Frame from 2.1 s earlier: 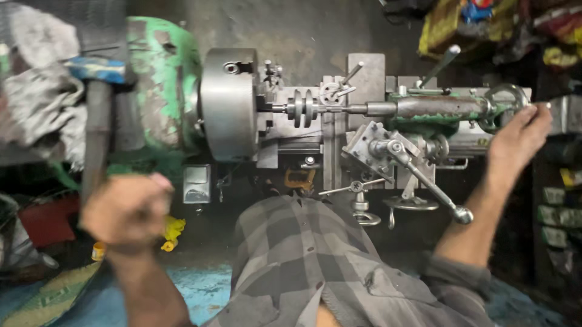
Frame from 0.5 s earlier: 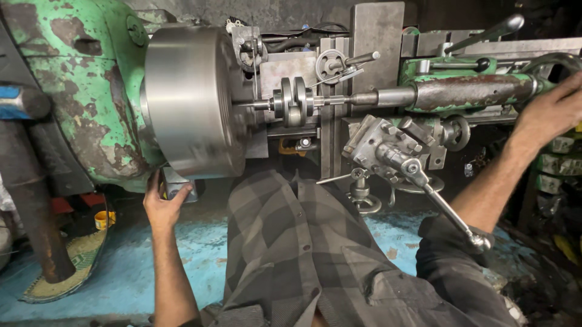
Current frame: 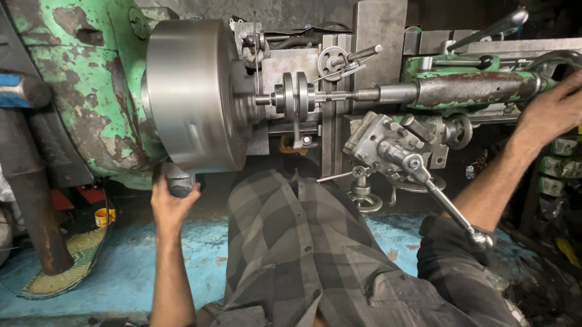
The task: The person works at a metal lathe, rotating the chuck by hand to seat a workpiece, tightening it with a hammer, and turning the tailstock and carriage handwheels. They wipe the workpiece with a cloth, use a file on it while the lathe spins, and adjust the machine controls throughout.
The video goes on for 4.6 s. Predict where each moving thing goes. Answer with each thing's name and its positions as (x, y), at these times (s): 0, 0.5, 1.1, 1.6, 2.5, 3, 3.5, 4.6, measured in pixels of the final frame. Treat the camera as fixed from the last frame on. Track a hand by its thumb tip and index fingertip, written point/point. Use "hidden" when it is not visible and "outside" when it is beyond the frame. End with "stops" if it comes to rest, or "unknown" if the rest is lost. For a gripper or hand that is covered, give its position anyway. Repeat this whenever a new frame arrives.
left hand: (198, 186)/(163, 165) (193, 151)/(179, 126) (153, 44)/(166, 19) (151, 44)/(165, 19) (152, 43)/(167, 18) (147, 64)/(161, 25) (159, 143)/(147, 126) (164, 99)/(152, 94)

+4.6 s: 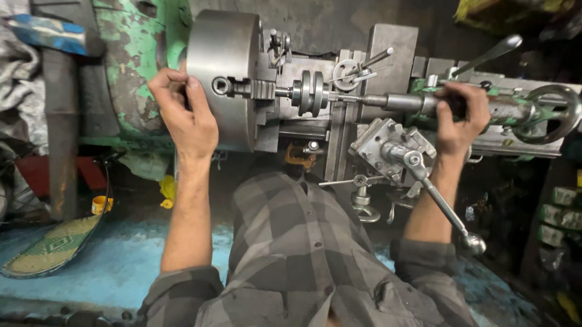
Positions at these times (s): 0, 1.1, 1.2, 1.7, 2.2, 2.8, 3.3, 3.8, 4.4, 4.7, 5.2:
blue-headed hammer: (60, 104) (73, 88) (87, 88) (378, 144) (348, 150) (333, 147) (304, 117) (54, 90) (62, 100) stops
round steel lathe chuck: (227, 82) (226, 93) (226, 93) (227, 83) (224, 76) (225, 75) (225, 80) stops
left hand: (193, 84)/(183, 77) (94, 155)/(86, 161) (127, 167)/(126, 167) (221, 88)/(181, 60) (208, 79)/(182, 56) (213, 81)/(192, 60) (296, 174)/(279, 137) (103, 132)/(38, 100) (182, 173)/(175, 161) (204, 167)/(183, 156) (179, 161)/(169, 154)
right hand: (444, 104)/(450, 90) (313, 242)/(294, 231) (278, 227)/(260, 202) (377, 128)/(380, 105) (354, 124)/(350, 115) (344, 120)/(342, 119) (335, 152)/(356, 108) (554, 134)/(568, 120) (579, 100)/(573, 104) unknown

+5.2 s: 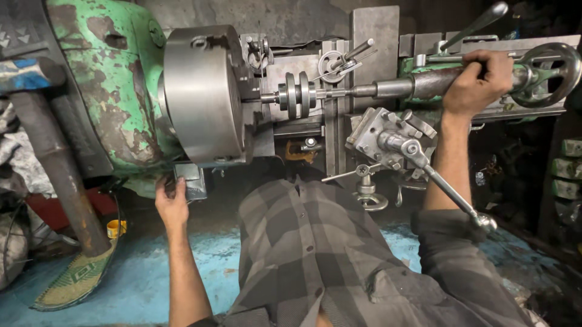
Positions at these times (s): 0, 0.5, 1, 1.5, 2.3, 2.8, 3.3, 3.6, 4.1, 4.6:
left hand: (180, 177)/(169, 171) (181, 178)/(169, 173) (204, 186)/(174, 172) (211, 181)/(173, 169) (210, 180)/(172, 168) (210, 180)/(171, 169) (210, 181)/(171, 168) (209, 181)/(172, 170) (189, 179)/(168, 172) (195, 180)/(170, 171)
right hand: (477, 67)/(470, 61) (478, 70)/(469, 65) (477, 70)/(469, 66) (479, 69)/(469, 65) outside/(554, 77) (543, 88)/(538, 84) (485, 76)/(484, 66) (479, 78)/(475, 73) stops

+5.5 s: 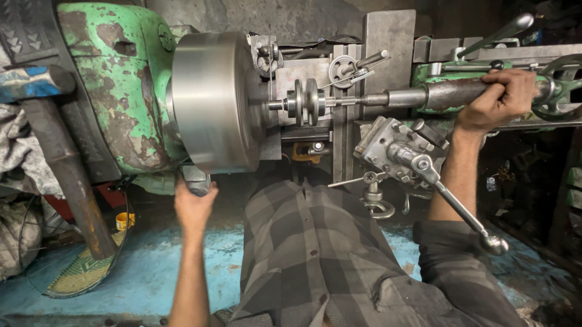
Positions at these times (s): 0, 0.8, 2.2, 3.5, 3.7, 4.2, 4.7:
left hand: (216, 183)/(183, 172) (217, 178)/(187, 172) (224, 184)/(193, 179) (223, 184)/(193, 179) (222, 185)/(193, 178) (223, 184)/(196, 176) (308, 137)/(292, 112)
right hand: (497, 84)/(489, 79) (497, 82)/(491, 76) (526, 93)/(517, 91) (527, 94)/(516, 92) (529, 94)/(516, 92) (521, 89)/(512, 87) (504, 65)/(496, 61)

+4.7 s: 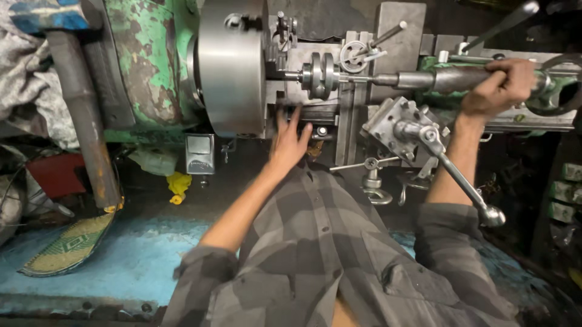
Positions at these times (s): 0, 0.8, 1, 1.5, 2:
left hand: (312, 125)/(299, 99) (297, 109)/(280, 88) (282, 107)/(285, 94) (299, 108)/(290, 96) (297, 101)/(289, 89)
right hand: (501, 68)/(494, 63) (491, 57)/(487, 55) (493, 57)/(489, 55) (496, 60)/(490, 57) (496, 65)/(493, 62)

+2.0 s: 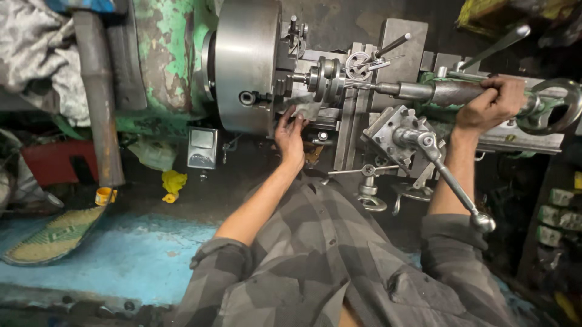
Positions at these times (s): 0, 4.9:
left hand: (301, 106)/(294, 94) (276, 158)/(272, 152)

